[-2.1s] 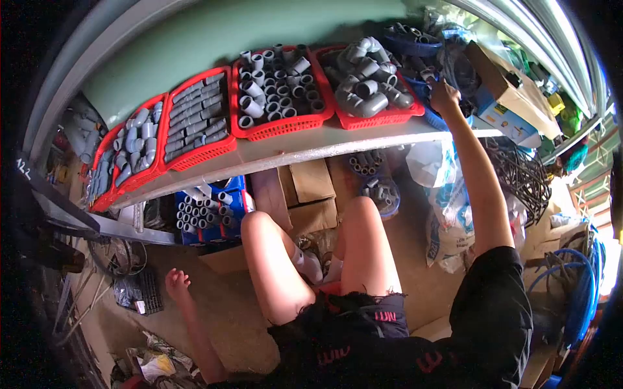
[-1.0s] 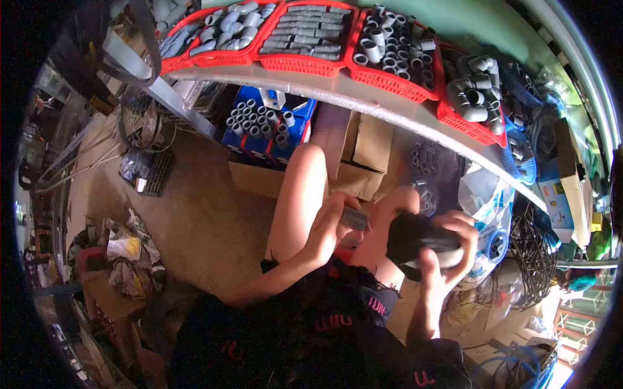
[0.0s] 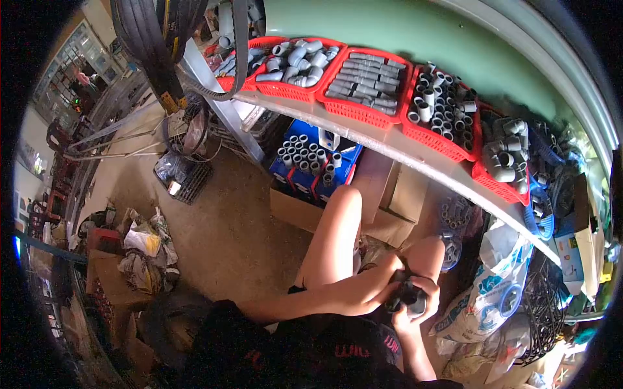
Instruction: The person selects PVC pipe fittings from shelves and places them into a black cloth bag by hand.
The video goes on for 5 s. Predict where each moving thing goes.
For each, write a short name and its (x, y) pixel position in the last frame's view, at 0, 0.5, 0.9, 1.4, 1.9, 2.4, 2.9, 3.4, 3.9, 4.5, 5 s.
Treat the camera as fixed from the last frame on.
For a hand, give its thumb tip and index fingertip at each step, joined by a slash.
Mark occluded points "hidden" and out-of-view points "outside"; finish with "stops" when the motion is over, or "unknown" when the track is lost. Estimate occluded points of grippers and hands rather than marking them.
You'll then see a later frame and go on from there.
black cloth: (407, 295) (402, 278) (423, 277) (402, 293) (425, 294) (446, 312) (454, 287) (436, 262) (416, 251) (390, 245) (546, 249)
gray PVC coupling: hidden hidden (394, 249) (410, 263) (437, 265) (455, 272) (426, 264) (399, 256) (329, 205) (276, 162) (283, 162)
left hand: (397, 287)/(396, 279) (394, 264)/(394, 263) (381, 231)/(395, 245) (393, 242)/(401, 242) (413, 241)/(428, 248) (436, 251)/(441, 250) (438, 257)/(445, 261) (386, 248)/(395, 255) (316, 197)/(331, 207) (278, 165)/(272, 158) (279, 188)/(270, 179)
right hand: (396, 299)/(415, 279) (399, 286)/(416, 267) (437, 280)/(438, 263) (395, 299)/(395, 278) (416, 305)/(443, 277) (447, 314)/(447, 290) (449, 297)/(478, 270) (433, 263)/(431, 254) (447, 248)/(435, 236) (384, 253)/(394, 243) (546, 253)/(552, 250)

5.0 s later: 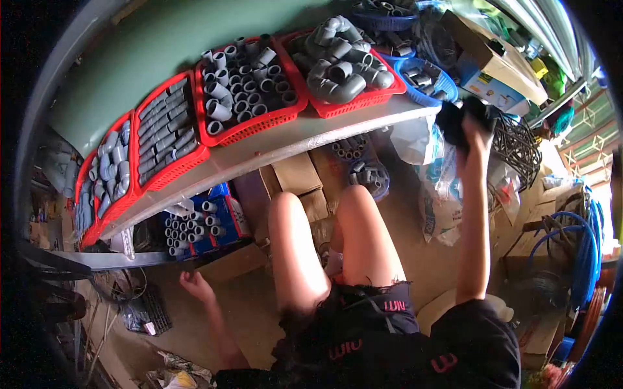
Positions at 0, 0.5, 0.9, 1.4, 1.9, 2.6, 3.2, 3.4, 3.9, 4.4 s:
black cloth: (462, 119) (423, 65) (400, 141) (333, 275) (346, 305) (322, 296) (345, 250) (364, 249) (328, 304) (354, 265)
gray PVC coupling: hidden hidden hidden (331, 306) (326, 315) (320, 328) (294, 280) (294, 281) (291, 287) (312, 277)
left hand: (194, 272)/(183, 271) (221, 301)/(209, 297) (251, 258)/(248, 243) (336, 305)/(324, 287) (340, 344)/(337, 336) (325, 332)/(311, 319) (300, 296)/(289, 280) (297, 294)/(280, 273) (306, 295)/(282, 282) (312, 288)/(291, 273)
right hand: (465, 124)/(470, 112) (425, 68)/(431, 51) (400, 148)/(412, 119) (339, 299)/(322, 291) (350, 337)/(323, 311) (324, 318)/(312, 299) (341, 250)/(337, 234) (360, 266)/(344, 244) (328, 315)/(330, 279) (368, 267)/(339, 254)

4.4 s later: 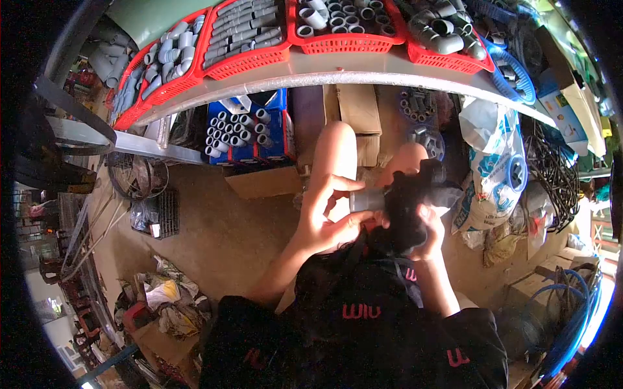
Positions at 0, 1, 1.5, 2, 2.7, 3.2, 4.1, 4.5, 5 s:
black cloth: (414, 202) (381, 191) (369, 215) (356, 250) (419, 200) (431, 201) (506, 65) (506, 62) (429, 206)
gray PVC coupling: (367, 200) (345, 199) (336, 199) (341, 205) (249, 160) (229, 153) hidden hidden hidden
left hand: (361, 213)/(346, 188) (356, 218)/(359, 197) (317, 182)/(337, 191) (322, 192)/(328, 194) (243, 160)/(242, 160) (232, 148)/(226, 149) (285, 177)/(280, 171) (300, 171)/(296, 165) (412, 178)/(409, 177)
right hand: (430, 208)/(400, 187) (378, 195)/(372, 186) (358, 219)/(371, 192) (357, 242)/(360, 221) (440, 197)/(421, 178) (451, 194)/(439, 181) (502, 70)/(511, 67) (502, 67)/(513, 65) (423, 216)/(431, 184)

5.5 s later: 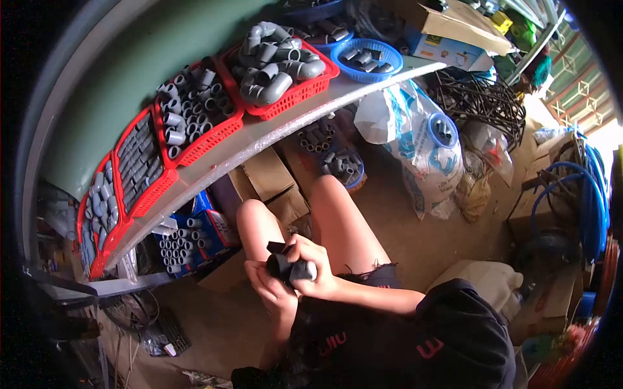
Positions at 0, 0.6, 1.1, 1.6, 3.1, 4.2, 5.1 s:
black cloth: (287, 265) (295, 270) (308, 274) (290, 262) (272, 267) (279, 246) (330, 229)
gray PVC coupling: hidden hidden (290, 285) (265, 277) hidden (270, 262) (216, 277)
left hand: (269, 267)/(270, 266) (268, 255)/(280, 259) (273, 282)/(272, 274) (277, 282)/(249, 267) (264, 272)/(265, 259) (268, 260)/(281, 259) (205, 275)/(210, 273)
right hand: (289, 273)/(291, 261) (297, 278)/(285, 257) (294, 246)/(287, 255) (280, 265)/(275, 267) (261, 292)/(264, 254) (274, 241)/(271, 230) (320, 225)/(319, 212)

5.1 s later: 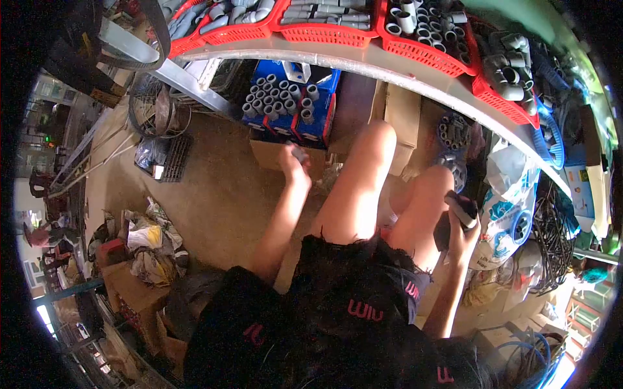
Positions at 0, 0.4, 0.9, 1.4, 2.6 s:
black cloth: (456, 218) (449, 234) (483, 222) (583, 147) (535, 216)
gray PVC coupling: (299, 154) (278, 122) hidden hidden hidden
left hand: (291, 143)/(296, 145) (289, 118)/(277, 115) (288, 120)/(280, 118) (284, 151)/(279, 145) (397, 146)/(400, 147)
right hand: (453, 208)/(460, 198) (446, 225)/(453, 219) (480, 217)/(492, 209) (578, 149)/(585, 149) (530, 218)/(541, 206)

